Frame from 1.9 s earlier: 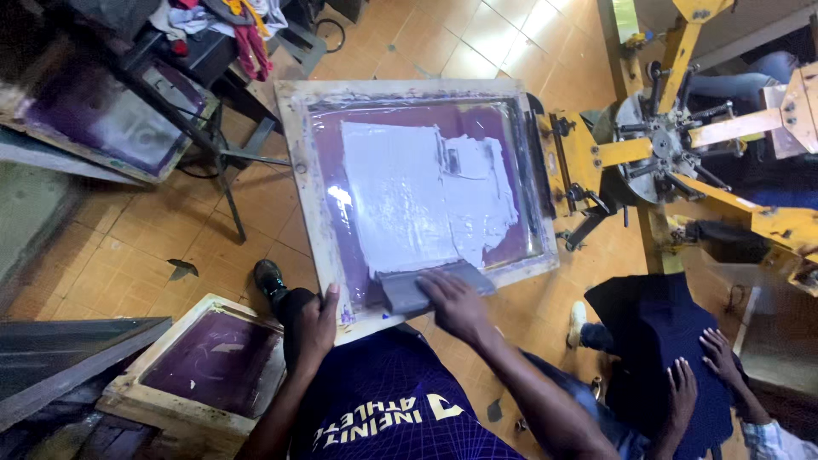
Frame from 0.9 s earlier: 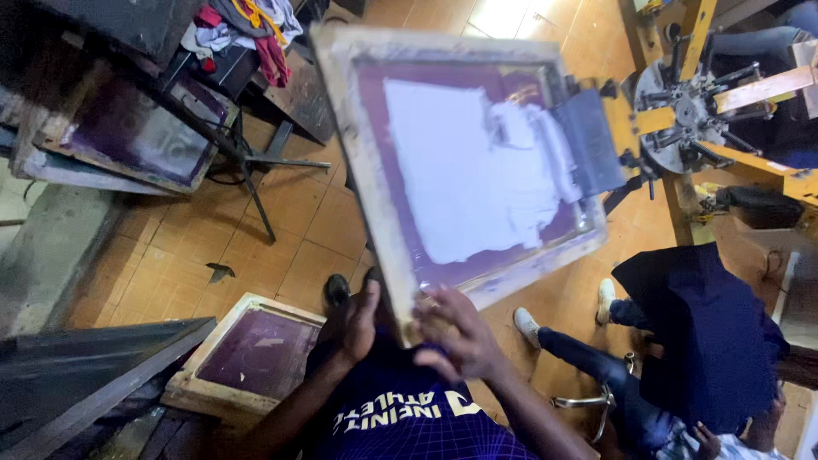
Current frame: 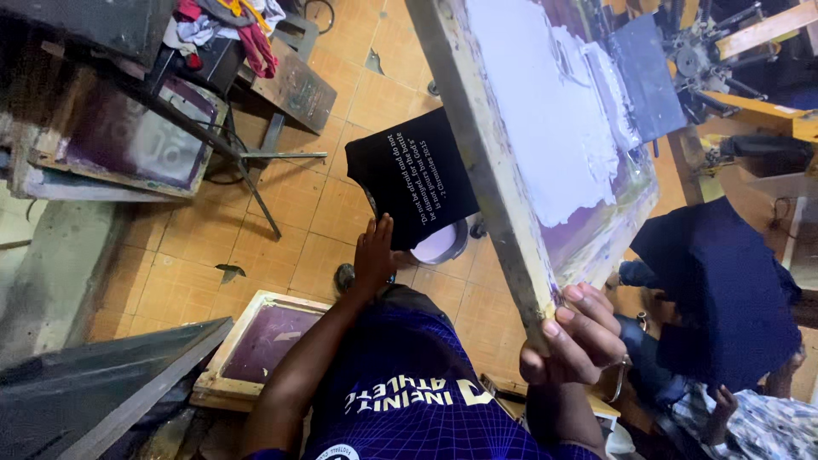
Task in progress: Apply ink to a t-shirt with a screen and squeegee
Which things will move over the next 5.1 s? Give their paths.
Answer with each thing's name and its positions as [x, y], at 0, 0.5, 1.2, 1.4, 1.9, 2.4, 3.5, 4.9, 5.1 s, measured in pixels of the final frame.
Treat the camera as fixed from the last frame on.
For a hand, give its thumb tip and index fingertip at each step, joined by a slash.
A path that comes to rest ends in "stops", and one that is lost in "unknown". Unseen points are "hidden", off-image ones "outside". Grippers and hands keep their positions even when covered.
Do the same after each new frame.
wooden screen printing frame: [550, 121] [532, 122] [531, 118] [530, 117] [526, 115] [532, 121] [546, 128] [462, 168] [459, 174]
dark navy t-shirt on a platen: [415, 176] [400, 183] [402, 181] [403, 183] [401, 179] [376, 92] hidden hidden hidden
dark navy t-shirt on a platen: [718, 287] [718, 287] [718, 287] [718, 287] [718, 287] [718, 287] [467, 281] hidden hidden
left hand: [394, 250]/[391, 218] [401, 247]/[390, 218] [405, 246]/[395, 214] [406, 247]/[396, 215] [405, 241]/[395, 210] [364, 155]/[357, 130] [422, 263]/[415, 259] [369, 212]/[357, 208] [362, 238]/[373, 237]
right hand: [535, 364]/[554, 332] [512, 349]/[527, 329] [510, 337]/[518, 317] [508, 338]/[517, 315] [502, 336]/[510, 315] [513, 338]/[520, 319] [519, 334]/[533, 313] [409, 330]/[407, 325] [401, 325]/[395, 323]

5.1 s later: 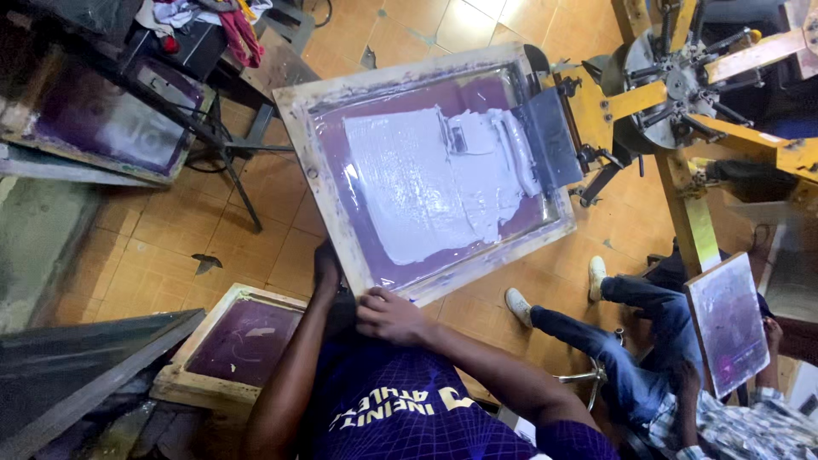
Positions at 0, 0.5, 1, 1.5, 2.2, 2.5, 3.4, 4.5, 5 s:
wooden screen printing frame: [432, 176] [423, 179] [424, 181] [422, 180] [414, 173] stops
gray squeegee: [552, 141] [540, 155] [496, 152] [359, 138] [375, 221] [344, 143] [341, 145] [347, 136] [381, 241]
left hand: [333, 235]/[346, 235] [338, 240]/[340, 254] [337, 238]/[341, 252] [335, 238]/[340, 254] [334, 235]/[339, 248] [335, 236]/[339, 250] [336, 235]/[340, 249] [336, 252]/[342, 266] [337, 250]/[344, 263]
right hand: [360, 329]/[355, 326] [495, 155]/[495, 138] [500, 137]/[499, 140] [384, 135]/[367, 124] [426, 216]/[407, 204] [390, 141]/[369, 128] [389, 137]/[367, 121] [389, 130]/[368, 119] [419, 241]/[400, 232]

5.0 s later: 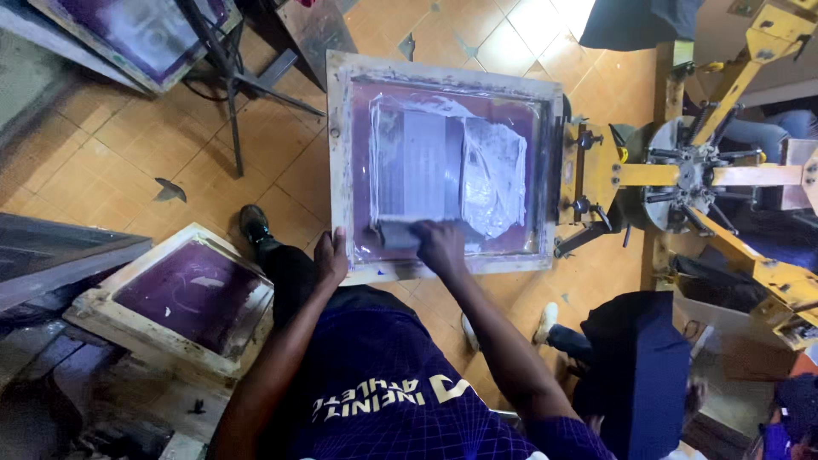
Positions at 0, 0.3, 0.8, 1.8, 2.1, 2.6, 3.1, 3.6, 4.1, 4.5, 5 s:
wooden screen printing frame: [445, 170] [450, 173] [467, 179] [469, 187] [470, 185] [476, 186] [471, 185] [557, 161] [581, 186] [582, 190] [568, 180]
gray squeegee: [428, 235] [461, 194] [471, 115] [516, 137] [518, 230] [619, 214] [759, 209] stops
dark navy t-shirt on a platen: hidden hidden hidden hidden hidden hidden hidden [379, 166] [401, 165] [400, 165] [388, 153]
left hand: [340, 226]/[339, 241] [345, 235]/[347, 249] [362, 250]/[360, 270] [363, 248]/[358, 277] [359, 247]/[352, 278] [370, 250]/[360, 281] [364, 246]/[357, 271] [407, 272]/[401, 279] [381, 232]/[378, 206] [387, 226]/[381, 193] [392, 232]/[384, 195]
right hand: [426, 243]/[410, 229] [449, 186]/[436, 160] [462, 111]/[443, 86] [461, 122]/[439, 102] [444, 209]/[430, 189] [555, 202]/[558, 190] [494, 222]/[500, 193] [416, 366]/[438, 355] [461, 392]/[493, 376] [467, 390]/[491, 374] [440, 373]/[459, 362]

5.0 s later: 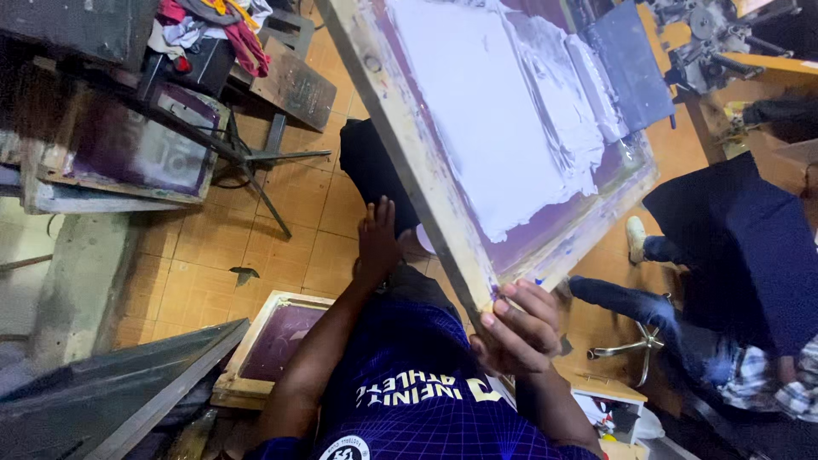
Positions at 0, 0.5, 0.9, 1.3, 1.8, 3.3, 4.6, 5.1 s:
wooden screen printing frame: [505, 121] [492, 121] [505, 128] [500, 130] [507, 133] [449, 156] [449, 165] [445, 163]
gray squeegee: [630, 69] [630, 69] [630, 69] [630, 69] [630, 69] [630, 69] [436, 110] [390, 140]
dark navy t-shirt on a platen: [373, 166] [356, 148] outside stops
left hand: [411, 230]/[390, 202] [379, 192]/[367, 166] [384, 201]/[375, 192] [405, 242]/[404, 243] [432, 262]/[428, 265] [361, 247]/[380, 239] [374, 240]/[377, 250] [367, 237]/[375, 250]
right hand: [468, 338]/[480, 323] [468, 330]/[470, 319] [481, 342]/[488, 322] [494, 348]/[500, 328] [495, 350]/[503, 333] [401, 316]/[394, 310] [444, 120]/[443, 110] [395, 140]/[376, 137]

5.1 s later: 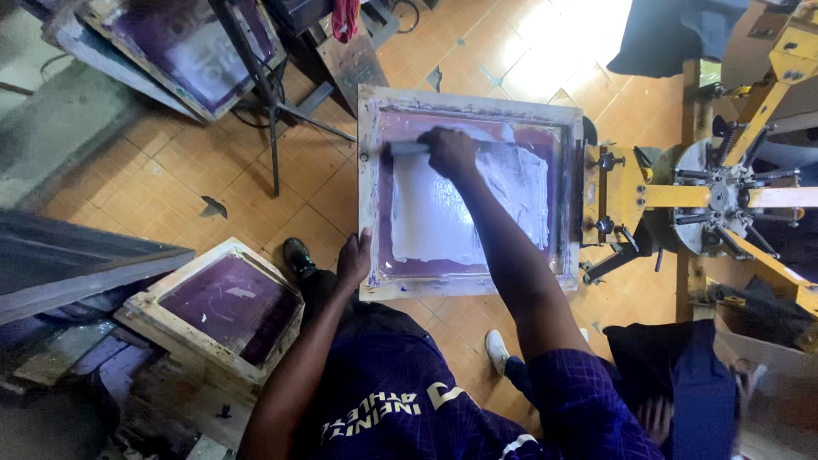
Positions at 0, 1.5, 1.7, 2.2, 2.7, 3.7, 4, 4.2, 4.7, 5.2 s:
gray squeegee: [441, 148] [466, 165] [463, 131] [453, 250] [463, 127] [465, 124] [449, 202] [448, 253] [480, 131] [467, 174]
left hand: [367, 225]/[366, 242] [368, 227]/[367, 241] [369, 234]/[368, 247] [364, 230]/[364, 246] [369, 235]/[366, 248] [369, 240]/[366, 253] [363, 239]/[362, 252] [365, 238]/[363, 250] [379, 247]/[374, 267] [384, 251]/[378, 278]
right hand: [436, 153]/[420, 142] [468, 179]/[458, 158] [463, 141]/[449, 124] [454, 266]/[438, 249] [461, 139]/[447, 121] [464, 132]/[450, 116] [451, 210]/[437, 199] [449, 265]/[433, 249] [481, 144]/[470, 119] [469, 188]/[457, 164]

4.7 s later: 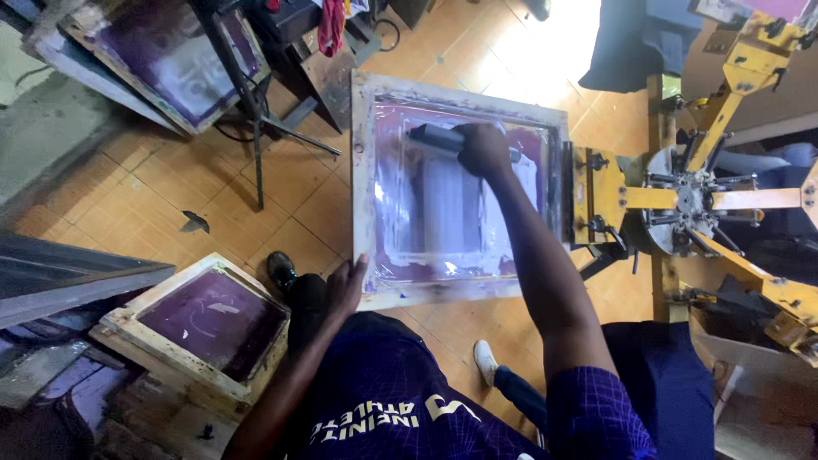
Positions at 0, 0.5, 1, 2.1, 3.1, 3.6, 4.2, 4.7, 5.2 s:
wooden screen printing frame: [460, 194] [468, 194] [470, 200] [462, 199] [581, 165] [575, 156] [561, 147] [559, 156] [559, 156]
gray squeegee: [463, 143] [450, 183] [467, 186] [545, 192] [680, 174] stops
dark navy t-shirt on a platen: hidden hidden hidden hidden [413, 186] [413, 184] [422, 140] [455, 33] hidden
left hand: [368, 254]/[364, 275] [374, 257]/[368, 285] [371, 260]/[369, 284] [381, 256]/[368, 285] [432, 269]/[429, 289] [392, 250]/[389, 220] [388, 201]/[385, 174] [373, 216]/[369, 214] [383, 216]/[386, 223]
right hand: [465, 154]/[454, 131] [455, 196]/[442, 173] [476, 198]/[465, 175] [555, 212]/[554, 199] [455, 357]/[486, 334] [475, 351]/[508, 334] [460, 334]/[481, 317] [445, 328]/[468, 313] [442, 327]/[464, 312]

